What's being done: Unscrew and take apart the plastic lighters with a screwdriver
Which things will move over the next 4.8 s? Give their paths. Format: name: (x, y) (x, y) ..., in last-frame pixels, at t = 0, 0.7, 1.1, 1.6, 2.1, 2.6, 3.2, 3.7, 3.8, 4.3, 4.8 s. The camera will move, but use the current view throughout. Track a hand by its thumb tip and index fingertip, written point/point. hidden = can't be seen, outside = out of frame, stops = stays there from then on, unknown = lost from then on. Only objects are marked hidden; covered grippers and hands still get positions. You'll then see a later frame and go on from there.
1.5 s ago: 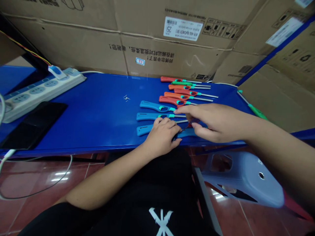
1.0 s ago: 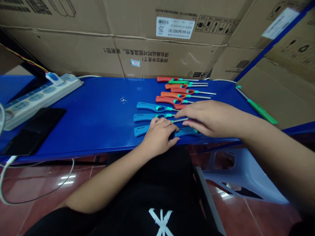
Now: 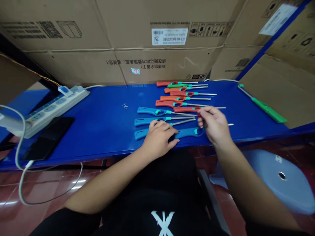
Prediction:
small screwdriver with red and clear handle: (198, 116) (191, 119) stops
blue utility lighter: (144, 134) (152, 132) (155, 130) stops
left hand: (179, 140)/(177, 134) (178, 135)/(174, 137) (171, 130)/(172, 131) (174, 131)/(170, 127) (172, 131)/(172, 129) (173, 130)/(171, 128) (170, 130)/(169, 131) (171, 132)/(170, 126) (172, 132)/(171, 125) (171, 130)/(170, 128) (173, 131)/(168, 133)
right hand: (202, 111)/(200, 113) (186, 116)/(184, 117) (185, 115)/(183, 116) (184, 114)/(182, 116) stops

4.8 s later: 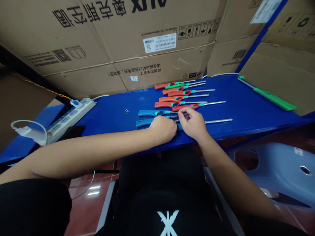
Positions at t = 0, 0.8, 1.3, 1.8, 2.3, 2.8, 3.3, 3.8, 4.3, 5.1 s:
small screwdriver with red and clear handle: (186, 116) (186, 117) (185, 117) (185, 116) (187, 110) (217, 100) (256, 114) (244, 110) (248, 111) (248, 111)
blue utility lighter: (155, 113) (155, 113) (155, 113) (155, 113) (155, 113) (155, 113) (155, 113) (155, 113) (156, 113) (191, 117)
blue utility lighter: (145, 123) (145, 123) (145, 123) (145, 123) (145, 123) (145, 123) (145, 123) (145, 123) (154, 120) (193, 125)
blue utility lighter: (156, 130) (156, 130) (156, 130) (156, 130) (156, 130) (156, 130) (156, 130) (156, 130) (156, 130) (198, 134)
blue utility lighter: hidden hidden (176, 124) (176, 124) (176, 124) (176, 124) (176, 124) (176, 124) (177, 123) (206, 137)
left hand: (172, 129)/(168, 132) (170, 129)/(168, 128) (174, 127)/(168, 126) (152, 108)/(150, 109) (126, 109)/(126, 110) (120, 107)/(121, 108) (135, 107)/(130, 108) (133, 102)/(129, 108) (147, 116)/(149, 106) (198, 135)/(189, 117)
right hand: (179, 114)/(179, 115) (179, 114)/(178, 116) (178, 114)/(178, 116) (178, 115)/(178, 116) (185, 111)/(184, 107) (217, 104)/(218, 101) (251, 115)/(256, 115) (238, 109)/(239, 108) (188, 132)/(184, 131) (211, 143)/(206, 132)

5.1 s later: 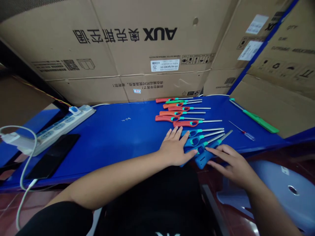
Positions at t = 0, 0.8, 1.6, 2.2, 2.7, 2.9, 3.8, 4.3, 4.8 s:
blue utility lighter: (191, 133) (205, 121) stops
blue utility lighter: (193, 141) (208, 129) stops
blue utility lighter: (198, 150) (212, 137) stops
blue utility lighter: (207, 155) (225, 140) stops
red utility lighter: (168, 100) (171, 99) (159, 111) (138, 136) (145, 152) (145, 151) (148, 150) stops
red utility lighter: (189, 123) (189, 123) (180, 127) (181, 126) stops
left hand: (199, 152)/(189, 132) (166, 97)/(168, 97) (154, 116)/(152, 115) (132, 147)/(134, 141) (136, 158)/(140, 148) (135, 157)/(139, 149) (141, 155)/(145, 144) (144, 154)/(147, 141) (145, 152)/(149, 139)
right hand: (211, 161)/(206, 149) (228, 140)/(226, 134) (183, 132)/(180, 126) (184, 130)/(181, 124) (158, 153)/(157, 153) (158, 151)/(157, 150) (161, 144)/(161, 142) (157, 151)/(157, 153) (158, 149)/(157, 150)

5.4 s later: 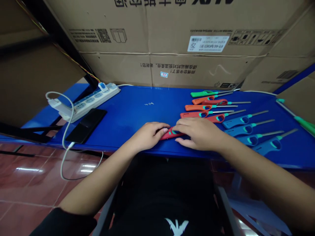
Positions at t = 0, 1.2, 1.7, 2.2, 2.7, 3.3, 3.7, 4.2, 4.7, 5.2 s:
red utility lighter: (170, 134) (160, 136) (168, 137) (168, 137) (168, 137) (168, 137) (168, 137) (168, 137) (169, 136) (173, 135)
green utility lighter: (204, 94) (204, 94) (204, 94) (204, 94) (204, 94) (203, 96) (207, 96) (213, 96) (219, 96) (219, 96)
red lighter casing half: hidden hidden (175, 112) (185, 90) (168, 90) (176, 92) (176, 92) (185, 95) stops
left hand: (168, 130)/(172, 129) (158, 141)/(163, 126) (153, 114)/(151, 104) (160, 97)/(151, 101) (161, 107)/(156, 110) (161, 108)/(154, 111) (161, 108)/(154, 112) (155, 95)/(152, 105) (164, 142)/(164, 132) (162, 137)/(160, 135)
right hand: (179, 136)/(175, 131) (173, 137)/(167, 133) (183, 116)/(176, 112) (192, 94)/(187, 91) (171, 90)/(169, 89) (199, 95)/(200, 95) (191, 90)/(192, 88) (191, 98)/(187, 93) (195, 137)/(192, 133) (196, 133)/(192, 131)

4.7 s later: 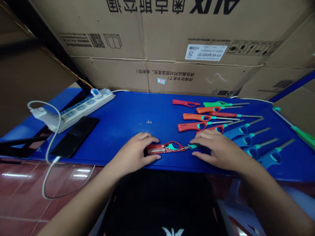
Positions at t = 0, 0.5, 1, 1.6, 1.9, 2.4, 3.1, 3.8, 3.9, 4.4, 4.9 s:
clear lighter fuel tank: (156, 150) (156, 148) (157, 146) (140, 145) (138, 130) (143, 123) (134, 132) (123, 120) (123, 119) (120, 120) (121, 122)
tiny white plastic part: hidden hidden hidden hidden hidden hidden (139, 132) (139, 109) stops
left hand: (160, 157)/(160, 144) (158, 152)/(156, 148) (158, 149)/(162, 144) (139, 146)/(143, 144) (135, 131)/(138, 131) (141, 125)/(143, 125) (131, 132)/(137, 131) (121, 117)/(124, 117) (121, 119)/(124, 117) stops
right hand: (194, 151)/(190, 145) (194, 147)/(190, 144) (180, 148)/(177, 143) (173, 147)/(173, 149) (178, 145)/(177, 144) (178, 139)/(176, 141) (144, 132)/(140, 135) (142, 108)/(141, 109) (141, 109)/(140, 110) (142, 124)/(143, 125) (155, 121)/(153, 124)

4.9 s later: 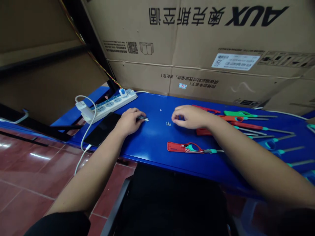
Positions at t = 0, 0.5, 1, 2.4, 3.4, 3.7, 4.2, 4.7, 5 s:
red utility lighter: (185, 148) (183, 147) (185, 149) (191, 148) (192, 149) (193, 154) stops
teal lighter trigger: (190, 148) (190, 147) (190, 129) (184, 122) stops
metal lighter nozzle with wires: (212, 151) (212, 151) (212, 151) (205, 153) (212, 142) (213, 145) (208, 148) (212, 149) (209, 147)
left hand: (144, 119)/(146, 117) (179, 152)/(180, 144) (178, 153)/(180, 146) (188, 147)/(186, 143) (184, 147)/(184, 146) (182, 143)/(184, 143) (176, 141)/(181, 138) (185, 143)/(187, 139) (200, 152)/(200, 145)
right hand: (177, 123)/(175, 126) (194, 150)/(193, 150) (194, 130)/(192, 131) (206, 154)/(202, 152) (208, 144)/(206, 141) (209, 147)/(207, 144) (206, 152)/(202, 144) (212, 152)/(208, 147) (210, 150)/(206, 148)

